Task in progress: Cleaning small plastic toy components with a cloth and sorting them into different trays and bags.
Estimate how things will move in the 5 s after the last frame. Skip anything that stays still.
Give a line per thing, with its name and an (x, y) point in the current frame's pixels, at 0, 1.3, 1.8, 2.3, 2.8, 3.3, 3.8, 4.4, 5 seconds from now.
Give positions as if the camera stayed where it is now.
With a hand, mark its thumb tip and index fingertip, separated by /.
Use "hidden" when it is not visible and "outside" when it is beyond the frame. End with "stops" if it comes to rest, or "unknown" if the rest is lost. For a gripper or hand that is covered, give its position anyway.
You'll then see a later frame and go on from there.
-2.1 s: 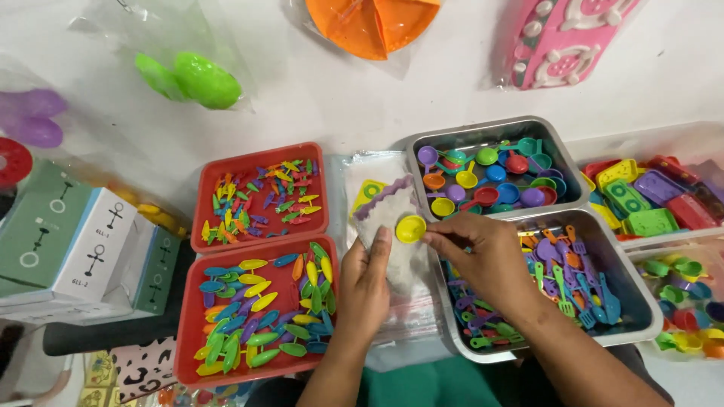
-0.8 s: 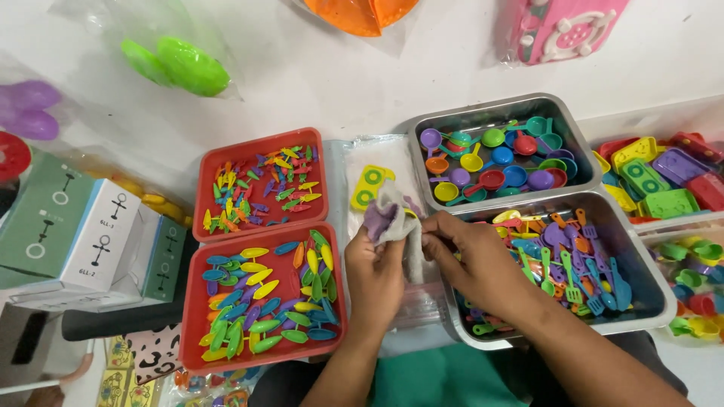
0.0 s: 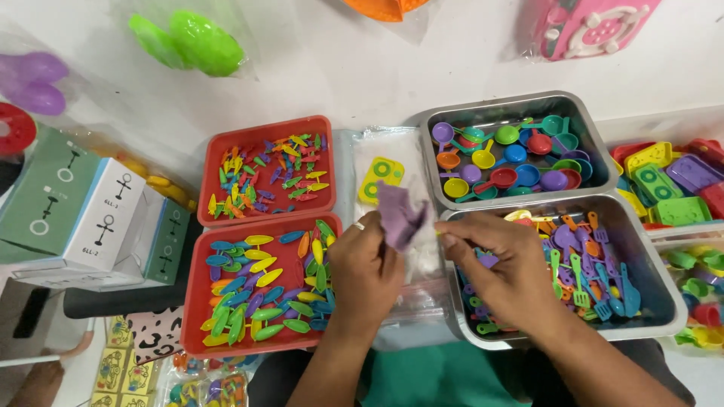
grey cloth with purple scalloped edge: (402, 220) (441, 252) (420, 222) (436, 245) (293, 202) (300, 206) (304, 206) (352, 199) (346, 202)
yellow toy frying pan: hidden hidden (439, 217) (444, 222) (449, 226) (385, 191) stops
left hand: (395, 227)/(399, 240) (417, 254)/(417, 241) (425, 237)/(435, 229) (436, 254)/(427, 264) (277, 199)/(290, 178) (288, 186)/(294, 189) (305, 181)/(292, 173) (338, 175)/(339, 170) (326, 179)/(329, 171)
right hand: (446, 240)/(428, 240) (468, 265)/(453, 256) (439, 255)/(427, 243) (468, 225)/(457, 212) (450, 214)/(445, 203) (389, 182)/(390, 177) (511, 173)/(530, 210) (503, 251)/(518, 246) (539, 231)/(529, 217)

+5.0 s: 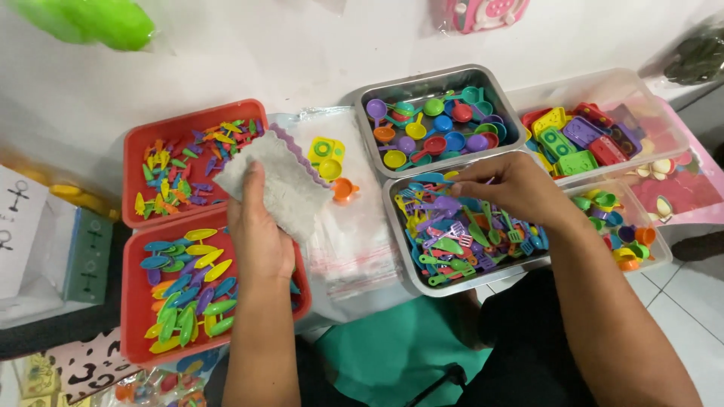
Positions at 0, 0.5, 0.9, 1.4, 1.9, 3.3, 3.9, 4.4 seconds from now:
grey cloth with purple scalloped edge: (277, 183) (324, 187) (352, 204) (387, 205) (393, 205) (345, 192) (362, 201) (351, 195)
blue toy cutlery set: hidden (419, 171) (389, 211) (410, 194) (409, 187) (381, 206) (388, 180) (389, 156)
left hand: (252, 159)/(256, 153) (302, 175)/(321, 190) (351, 192)/(369, 221) (390, 209)/(388, 207) (399, 215)/(397, 201) (327, 169)/(349, 178) (365, 187)/(367, 188) (330, 186)/(347, 185)
right hand: (463, 193)/(454, 181) (450, 155)/(442, 136) (393, 196)/(383, 177) (403, 189)/(386, 172) (405, 186)/(401, 168) (400, 204)/(392, 186) (394, 191)/(396, 177) (406, 165)/(407, 167)

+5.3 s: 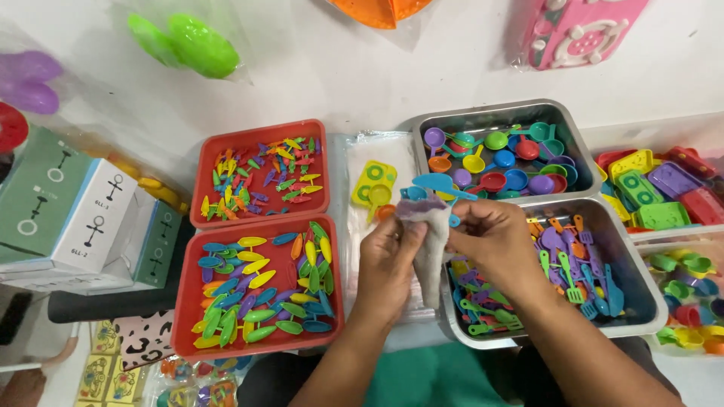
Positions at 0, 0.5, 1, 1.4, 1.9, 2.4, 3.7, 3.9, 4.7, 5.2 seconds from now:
grey cloth with purple scalloped edge: (427, 239) (429, 257) (405, 229) (419, 247) (422, 251) (323, 223) (432, 255) (457, 206) (466, 197) (474, 188)
blue toy cutlery set: (447, 199) (454, 235) (455, 224) (450, 233) (459, 226) (442, 229) (372, 234) stops
left hand: (424, 221)/(427, 221) (436, 243)/(435, 252) (387, 212)/(407, 221) (423, 229)/(424, 219) (439, 243)/(420, 242) (255, 213)/(308, 188) (422, 248)/(412, 245) (334, 213)/(325, 192) (233, 185)/(235, 187) (328, 188)/(317, 172)
right hand: (436, 234)/(444, 223) (451, 233)/(443, 222) (470, 203)/(467, 193) (446, 223)/(444, 212) (459, 216)/(459, 204) (459, 216)/(455, 208) (438, 257)/(430, 231) (470, 198)/(463, 189) (479, 187)/(473, 182) (503, 169)/(500, 182)

